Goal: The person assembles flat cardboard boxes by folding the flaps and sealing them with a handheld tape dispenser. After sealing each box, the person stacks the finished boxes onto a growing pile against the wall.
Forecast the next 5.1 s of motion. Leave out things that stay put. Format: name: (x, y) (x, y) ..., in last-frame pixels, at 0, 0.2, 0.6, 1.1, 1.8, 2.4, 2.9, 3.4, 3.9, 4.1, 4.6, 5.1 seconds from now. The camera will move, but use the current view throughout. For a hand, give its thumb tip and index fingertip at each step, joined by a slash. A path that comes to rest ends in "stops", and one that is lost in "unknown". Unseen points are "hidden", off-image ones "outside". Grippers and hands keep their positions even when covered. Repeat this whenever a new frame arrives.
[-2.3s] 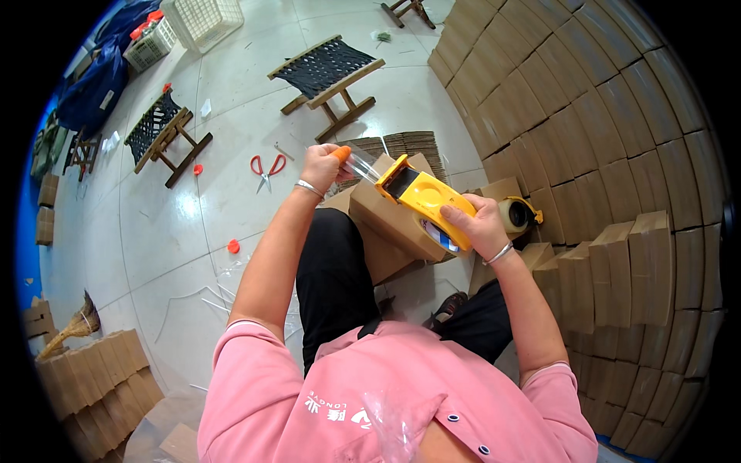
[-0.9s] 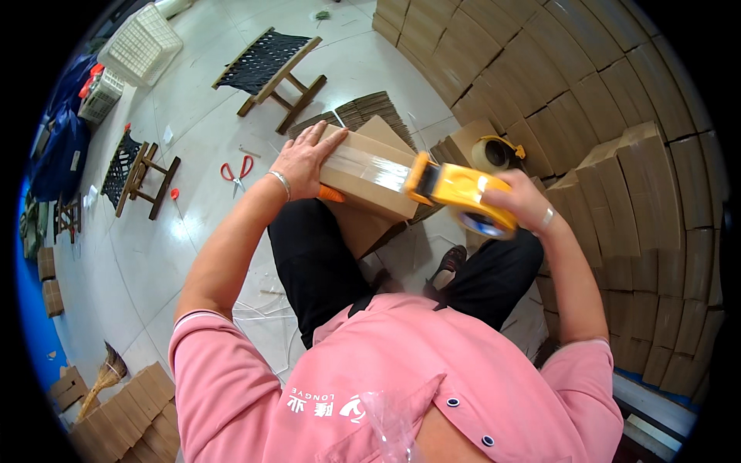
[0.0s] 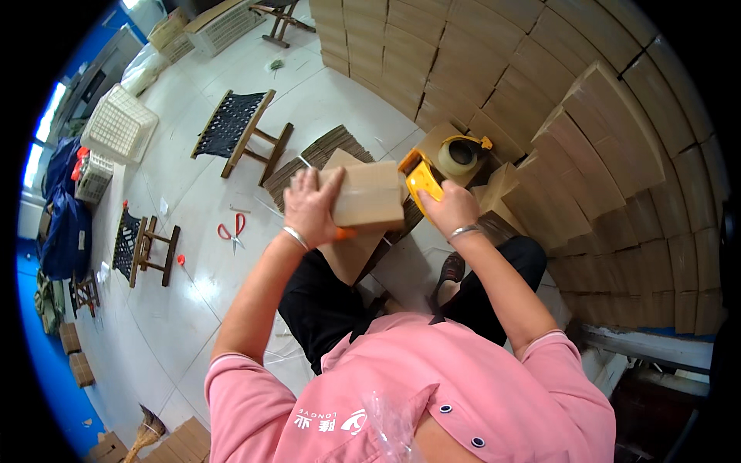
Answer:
yellow tape dispenser: (424, 181) (431, 172) (436, 184) (459, 197) (446, 208) (384, 197) (393, 201) (429, 178) (396, 200) (404, 193) (399, 200) (421, 144)
brown cardboard box: (364, 196) (388, 194) (373, 200) (673, 77) (649, 102) stops
brown cardboard box: (351, 247) (351, 247) (351, 247) (351, 247) (344, 215) (338, 219) (344, 215) (354, 208) (378, 195) (379, 193) (376, 198) (365, 181)
left hand: (348, 232)/(343, 169) (376, 232)/(378, 175) (394, 218)/(415, 174) (659, 120)/(706, 145) (314, 216)/(293, 221) (313, 240)/(307, 248) (316, 240)/(308, 248) (326, 225)/(331, 223) (386, 271)/(375, 229) (372, 256)/(372, 197) (385, 153)/(366, 128) (317, 197)/(330, 156)
right hand: (420, 197)/(439, 197) (422, 192)/(438, 194) (432, 196)/(446, 199) (454, 210)/(468, 216) (450, 210)/(455, 217) (391, 199)/(392, 203) (399, 206)/(400, 209) (440, 172)/(435, 181) (379, 210)/(397, 214) (382, 202)/(403, 205) (382, 214)/(403, 212) (410, 174)/(430, 165)

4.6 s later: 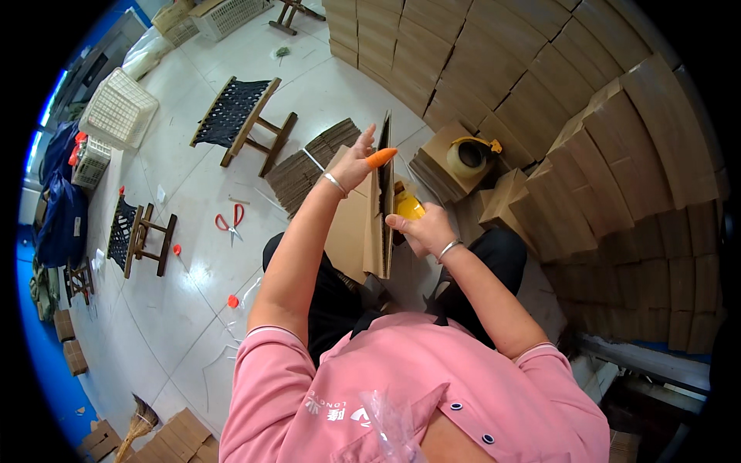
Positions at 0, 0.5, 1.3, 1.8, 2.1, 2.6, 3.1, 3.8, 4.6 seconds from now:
yellow tape dispenser: (406, 204) (432, 147) (382, 142) (443, 210) (430, 191) (430, 179) (428, 180) (430, 196) (362, 187)
brown cardboard box: (381, 199) (370, 184) (367, 213) (366, 211) (362, 200) (359, 206) (355, 209) (360, 209) (331, 212)
left hand: (394, 154)/(374, 125) (322, 198)/(336, 154) (316, 183)/(313, 177) (302, 186)/(297, 189) (331, 190)/(317, 178) (316, 196)/(318, 188) (339, 195)/(330, 188) (332, 165)/(326, 162) (320, 176)/(324, 150)
right hand: (388, 218)/(409, 215) (420, 178)/(440, 168) (385, 172)/(403, 153) (434, 197)/(439, 204) (409, 191)/(425, 198) (397, 196)/(434, 190) (398, 197)/(431, 192) (419, 183)/(434, 192) (388, 191)/(380, 192)

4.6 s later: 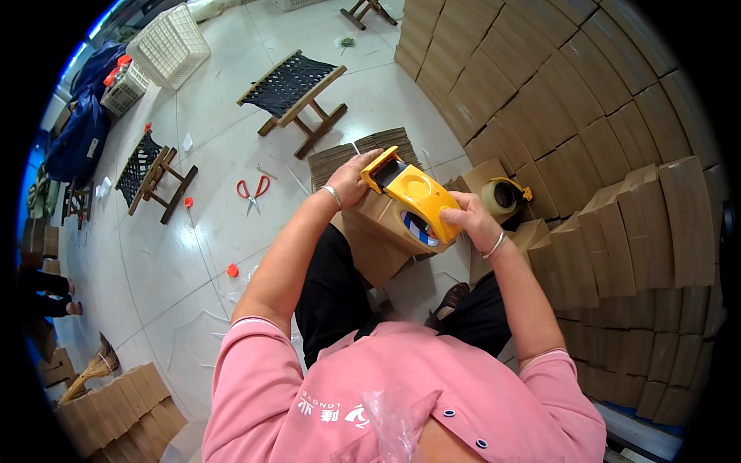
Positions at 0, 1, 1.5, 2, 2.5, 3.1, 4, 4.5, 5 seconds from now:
yellow tape dispenser: (417, 199) (415, 203) (415, 199) (420, 200) (427, 194) (436, 183) (407, 193) (410, 195) (505, 256)
brown cardboard box: (391, 214) (364, 219) (364, 219) (364, 219) (364, 219) (364, 219) (378, 212) (380, 212) (412, 205)
left hand: (370, 175)/(381, 152) (371, 171)/(374, 177) (333, 159)/(332, 163) (337, 138)/(341, 145) (356, 124)/(360, 126) (361, 137)/(359, 141) (354, 177)/(343, 179) (369, 224)/(386, 154) (371, 219)/(392, 160)
right hand: (442, 211)/(431, 209) (435, 212)/(431, 210) (434, 205)/(433, 204) (450, 209)/(443, 206) (460, 201)/(447, 201) (466, 185)/(453, 187) (423, 200)/(426, 199) (426, 196)/(426, 199) (517, 260)/(514, 262)

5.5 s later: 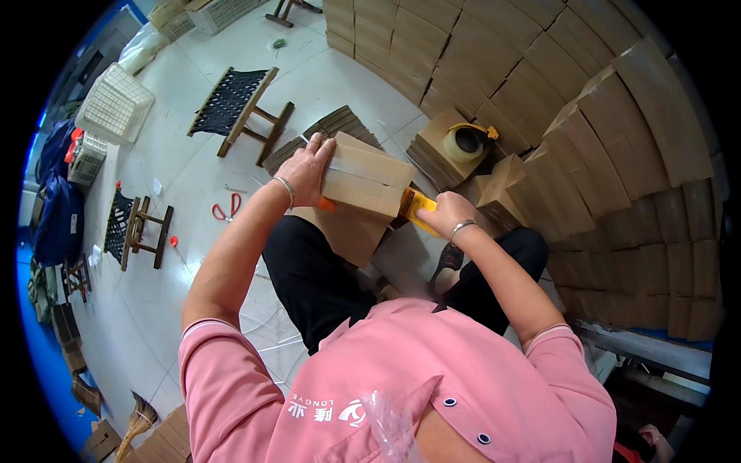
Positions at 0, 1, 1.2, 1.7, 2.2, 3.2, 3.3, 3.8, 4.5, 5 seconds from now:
yellow tape dispenser: (421, 211) (414, 222) (426, 221) (463, 230) (433, 180) (406, 194) (402, 198) (440, 137) (446, 166) (437, 167)
brown cardboard box: (365, 178) (276, 168) stops
brown cardboard box: (352, 235) (356, 208) (360, 206) (424, 206) (393, 200) (377, 196) (372, 198) (375, 166) (376, 181) (379, 178)
left hand: (328, 202)/(329, 138) (317, 232)/(305, 241) (316, 225)/(314, 233) (370, 246)/(379, 243) (374, 191)/(355, 173) (365, 171)/(344, 133) (360, 167)/(340, 127) (328, 177)/(320, 137) (319, 165)/(311, 162) (362, 186)/(353, 178)
right hand: (423, 212)/(442, 213) (417, 220)/(426, 230) (430, 219)/(434, 229) (459, 206)/(455, 220) (410, 212)/(431, 202) (397, 227)/(421, 213) (398, 232)/(419, 215) (430, 164)/(448, 153) (436, 172)/(446, 172) (416, 186)/(445, 185)

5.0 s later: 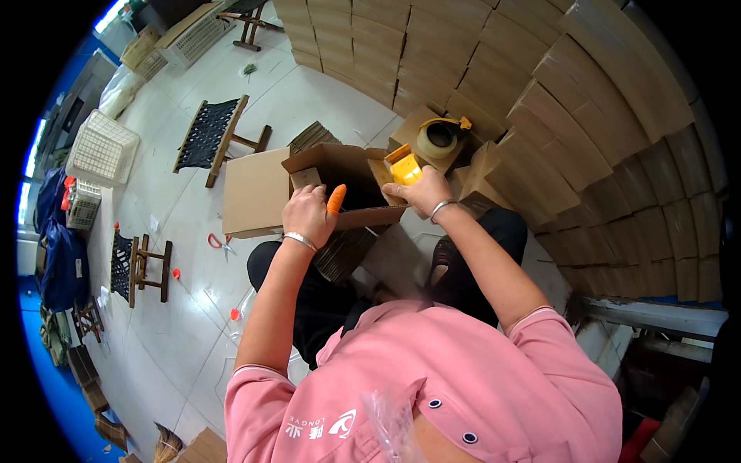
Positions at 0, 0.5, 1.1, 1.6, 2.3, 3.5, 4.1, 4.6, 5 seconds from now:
yellow tape dispenser: (404, 167) (403, 169) (418, 185) (367, 158) (362, 171) (354, 174) (347, 178) (347, 178) (472, 179)
brown cardboard box: (347, 188) (346, 188) (358, 196) (361, 200) (360, 204) (343, 203) (341, 208) (359, 205) (353, 191)
left hand: (332, 198)/(324, 192) (333, 180)/(321, 178) (330, 169)/(325, 165) (340, 175)/(332, 159) (338, 190)/(331, 157) (287, 180)/(294, 188) (311, 209)/(302, 182) (332, 212)/(321, 157) (335, 219)/(318, 157)
right hand: (385, 190)/(417, 183) (388, 193)/(419, 172) (406, 174)/(423, 177) (397, 145)/(394, 147) (382, 169)/(384, 168) (367, 171)/(372, 170) (357, 170)/(366, 169) (355, 173)/(368, 171) (485, 179)/(486, 179)

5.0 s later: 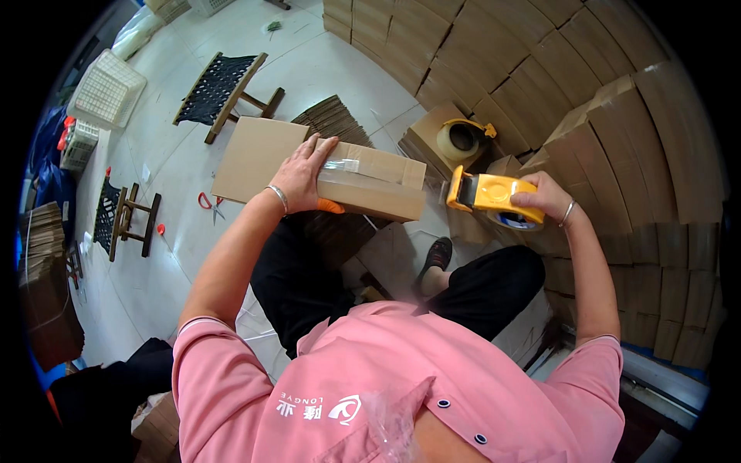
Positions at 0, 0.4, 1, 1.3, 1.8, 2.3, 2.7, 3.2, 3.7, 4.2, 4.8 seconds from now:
yellow tape dispenser: (496, 198) (440, 205) (384, 139) (367, 164) stops
brown cardboard box: (257, 159) (257, 159) (257, 159) (257, 159) (257, 159) (257, 159) (257, 159) (253, 139) (250, 121) (263, 116) hidden
brown cardboard box: (368, 183) (372, 182) (355, 214) (351, 231) (365, 228) (357, 234) (363, 239) (205, 169) (255, 167) (256, 160) hidden
left hand: (340, 206)/(335, 135) (337, 201)/(335, 134) (330, 242)/(303, 182) (328, 262)/(296, 202) (352, 256)/(315, 190) (372, 249)/(352, 197) (303, 217)/(306, 222) (235, 231)/(193, 209) (211, 217)/(223, 204) (212, 216)/(237, 205) unknown
right hand: (508, 201)/(508, 199) (443, 208)/(457, 204) (387, 164)/(396, 153) (381, 186)/(383, 179) (397, 195)/(404, 177) (378, 202)/(388, 171) (397, 214)/(399, 208) (302, 122)/(295, 86) (292, 99)/(291, 103) (286, 122)/(302, 114) unknown

